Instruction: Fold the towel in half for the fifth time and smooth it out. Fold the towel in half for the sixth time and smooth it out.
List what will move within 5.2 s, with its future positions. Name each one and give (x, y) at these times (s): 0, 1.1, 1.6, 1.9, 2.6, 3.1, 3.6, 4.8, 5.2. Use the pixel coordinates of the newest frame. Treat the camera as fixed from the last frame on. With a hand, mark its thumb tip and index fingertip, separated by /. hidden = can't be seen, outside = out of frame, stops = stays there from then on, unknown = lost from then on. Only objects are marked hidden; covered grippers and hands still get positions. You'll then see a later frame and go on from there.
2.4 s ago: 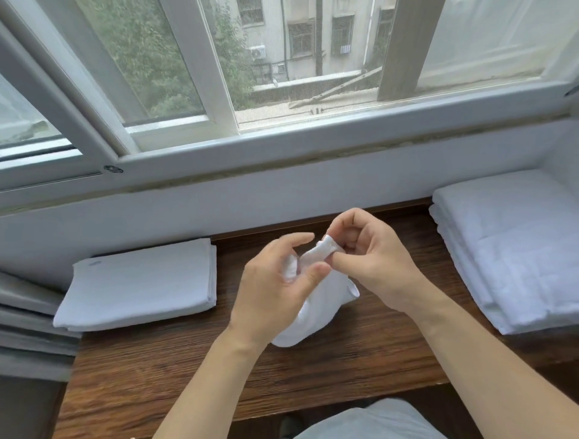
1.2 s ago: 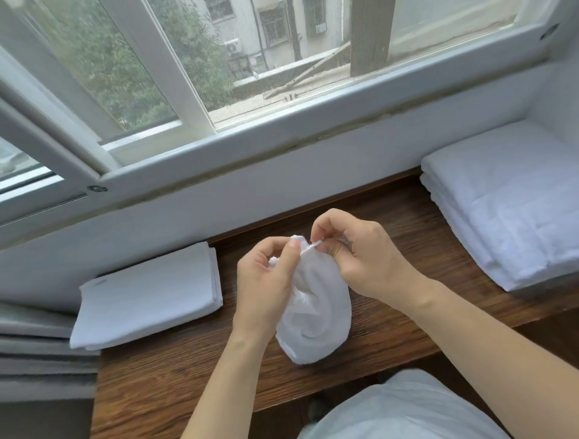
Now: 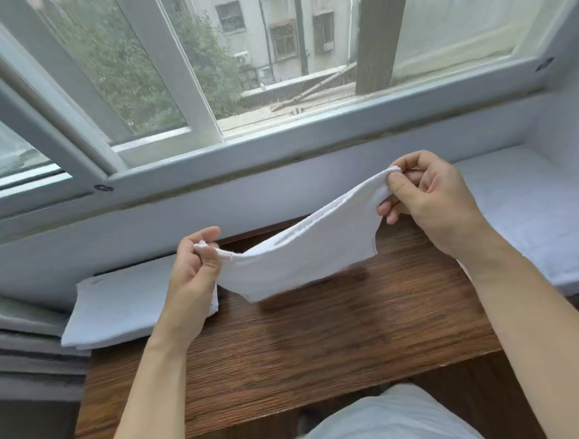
small white towel: (312, 252) (297, 245) (311, 255) (301, 230) (312, 310) (314, 299) stops
left hand: (215, 239)/(223, 232) (191, 244)/(189, 229) (207, 243)/(201, 229) (195, 211)/(199, 209) (238, 344)/(242, 339) (248, 278)/(244, 274) (299, 288)/(295, 273) (265, 288)/(258, 302) (266, 282)/(263, 296)
right hand: (391, 173)/(394, 174) (409, 183)/(406, 176) (409, 180)/(402, 170) (392, 162)/(387, 157) (399, 310)/(394, 304) (370, 261)/(366, 253) (325, 289)/(324, 271) (355, 271)/(371, 279) (354, 267)/(365, 271)

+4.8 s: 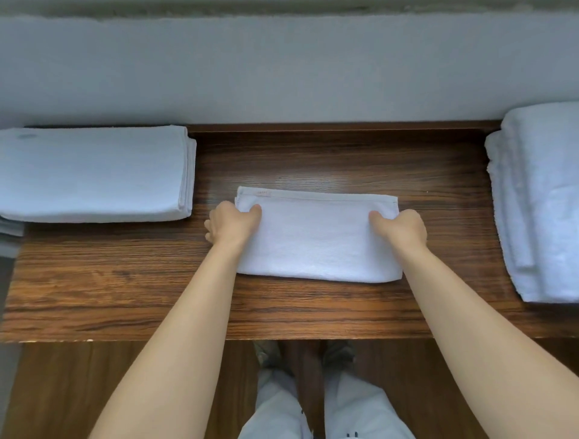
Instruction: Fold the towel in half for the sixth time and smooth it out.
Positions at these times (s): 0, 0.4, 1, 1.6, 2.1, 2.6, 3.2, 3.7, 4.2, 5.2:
small white towel: (318, 236) (317, 238) (317, 239) (312, 226) (120, 218) outside (33, 155) (12, 149) stops
left hand: (256, 203)/(243, 217) (259, 197)/(252, 213) (254, 202)/(247, 212) (202, 188)/(203, 196) outside/(13, 200) outside outside (76, 171)/(62, 136) (63, 167)/(39, 131) (147, 192)/(156, 145)
right hand: (373, 212)/(388, 226) (376, 207)/(385, 215) (371, 217)/(381, 220) (404, 179)/(396, 190) (256, 131)/(266, 165) (132, 121)/(134, 150) (158, 130)/(172, 137) (83, 171)/(88, 140) (123, 170)/(129, 135) (165, 189)/(170, 180)

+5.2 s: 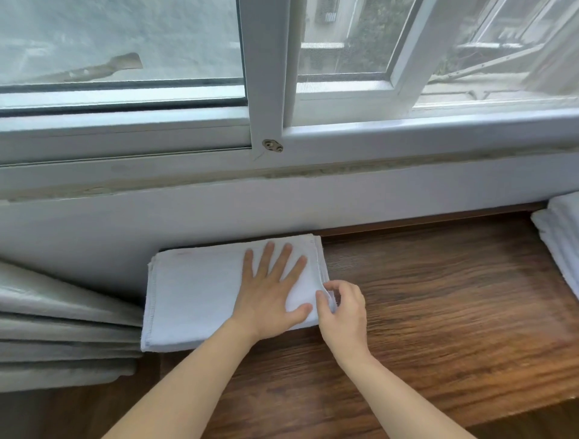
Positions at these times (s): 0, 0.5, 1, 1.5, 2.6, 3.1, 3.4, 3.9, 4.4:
small white towel: (231, 291) (231, 291) (231, 291) (235, 292) (248, 298) (382, 310) (502, 316) outside outside
stack of small folded white towels: (204, 344) (204, 344) (204, 344) (208, 361) (236, 374) (427, 384) outside outside outside
left hand: (308, 303)/(302, 256) (282, 290)/(274, 252) (173, 280)/(142, 279) (183, 276)/(175, 294) (189, 287)/(188, 288) (320, 281)/(307, 269) (433, 277)/(404, 266) outside/(572, 247) outside
right hand: (319, 296)/(323, 288) (272, 272)/(266, 261) (302, 267)/(336, 248) (284, 261)/(301, 269) (304, 274)/(304, 275) (436, 313)/(422, 312) (556, 337)/(530, 328) outside outside

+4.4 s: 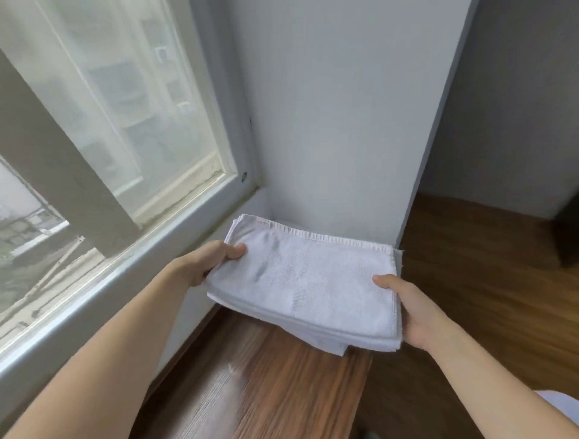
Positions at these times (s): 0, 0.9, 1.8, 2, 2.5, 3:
small white towel: (308, 279) (317, 246) (316, 239) stops
stack of small folded white towels: (303, 328) (313, 254) (368, 217) stops
left hand: (247, 248)/(248, 264) (271, 213)/(263, 206) (299, 217)/(279, 204) (295, 225)/(277, 208) (304, 221)/(279, 208) (380, 256)/(347, 243)
right hand: (371, 279)/(363, 280) (362, 233)/(362, 246) (292, 231)/(288, 226) (282, 229)/(277, 216) (343, 257)/(336, 242) (376, 272)/(382, 258)

